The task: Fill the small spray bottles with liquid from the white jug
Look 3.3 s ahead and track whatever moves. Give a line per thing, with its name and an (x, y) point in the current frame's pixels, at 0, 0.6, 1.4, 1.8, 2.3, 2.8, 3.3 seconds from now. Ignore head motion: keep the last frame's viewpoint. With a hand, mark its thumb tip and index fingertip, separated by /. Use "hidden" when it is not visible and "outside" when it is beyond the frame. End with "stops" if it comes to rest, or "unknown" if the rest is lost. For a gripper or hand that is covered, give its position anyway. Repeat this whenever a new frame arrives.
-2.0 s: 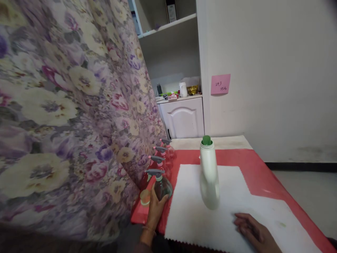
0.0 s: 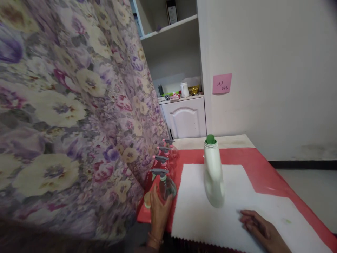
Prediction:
left hand: (168, 194)/(156, 184) (170, 189)/(158, 181) (168, 192)/(157, 182) (172, 197)/(159, 186) (205, 222)/(207, 210) (192, 209)/(189, 198) (185, 205)/(179, 195)
right hand: (247, 222)/(240, 215) (245, 219)/(239, 213) (246, 217)/(240, 211) (246, 215)/(241, 209) (245, 218)/(240, 211) stops

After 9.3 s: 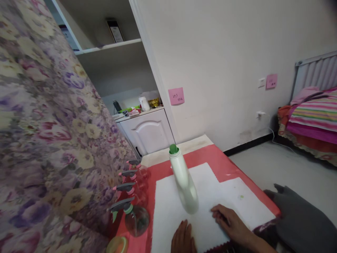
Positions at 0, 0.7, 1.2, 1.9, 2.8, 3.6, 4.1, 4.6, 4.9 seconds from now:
left hand: (187, 237)/(190, 226) (187, 237)/(190, 226) (187, 237)/(190, 225) (187, 238)/(190, 226) (187, 238)/(190, 225) (195, 248)/(193, 234) (168, 232)/(182, 236) (130, 221)/(159, 230) (129, 218)/(157, 231)
right hand: (217, 218)/(211, 213) (217, 218)/(211, 213) (217, 218)/(211, 213) (217, 217)/(212, 214) (217, 217)/(212, 214) (203, 232)/(199, 228) (185, 225)/(190, 244) (177, 187)/(179, 224) (178, 185)/(180, 222)

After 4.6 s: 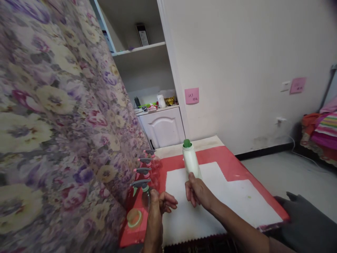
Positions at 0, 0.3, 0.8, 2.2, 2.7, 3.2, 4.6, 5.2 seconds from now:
green spray bottle body: (147, 200) (147, 200) (147, 200) (183, 215) (215, 215) (218, 216) (218, 214) (217, 213)
grey and green trigger spray head: (142, 185) (142, 185) (142, 185) (174, 192) (216, 193) hidden (216, 191) (216, 190)
left hand: (152, 190)/(173, 204) (152, 188)/(171, 204) (161, 190)/(169, 199) (183, 200)/(178, 196) (219, 208)/(212, 196) unknown
right hand: (190, 172)/(189, 201) (191, 170)/(190, 200) (186, 180)/(189, 205) (203, 225)/(199, 204) (222, 222)/(212, 198) (220, 208)/(214, 193) (222, 222)/(217, 194) (223, 221)/(216, 194)

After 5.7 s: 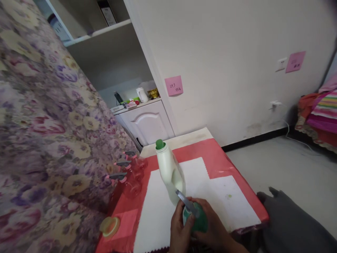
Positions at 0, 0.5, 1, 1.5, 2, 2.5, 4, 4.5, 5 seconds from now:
green spray bottle body: (196, 217) (196, 217) (196, 217) (195, 218) (196, 218) (197, 221) (196, 218) (165, 223) (157, 214)
grey and green trigger spray head: (187, 204) (180, 201) (159, 207) (149, 215) (164, 214) (150, 210) (145, 209) stops
left hand: (194, 212)/(190, 199) (191, 207)/(185, 199) (175, 212)/(167, 199) (167, 218)/(162, 200) (175, 223)/(173, 200) (153, 223)/(154, 202) (137, 219)/(142, 208) (138, 219)/(140, 207) (139, 222)/(142, 210)

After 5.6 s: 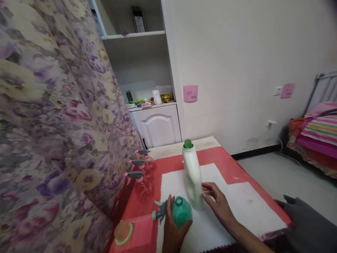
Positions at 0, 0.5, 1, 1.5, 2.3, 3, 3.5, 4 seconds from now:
green spray bottle body: (181, 212) (182, 213) (183, 213) (185, 197) (188, 196) stops
white jug with green spout: (193, 176) (193, 176) (210, 173) (233, 183) (233, 181) (239, 192) (239, 189) (236, 187)
left hand: (185, 219)/(169, 198) (184, 219)/(173, 201) (184, 220)/(174, 202) (189, 203)/(177, 187) (190, 205)/(181, 188) stops
right hand: (203, 194)/(201, 187) (190, 185)/(193, 184) (212, 174)/(218, 179) (239, 187)/(242, 190) (235, 180)/(241, 184) (230, 184)/(226, 172) (229, 184)/(218, 169) (225, 179)/(214, 165)

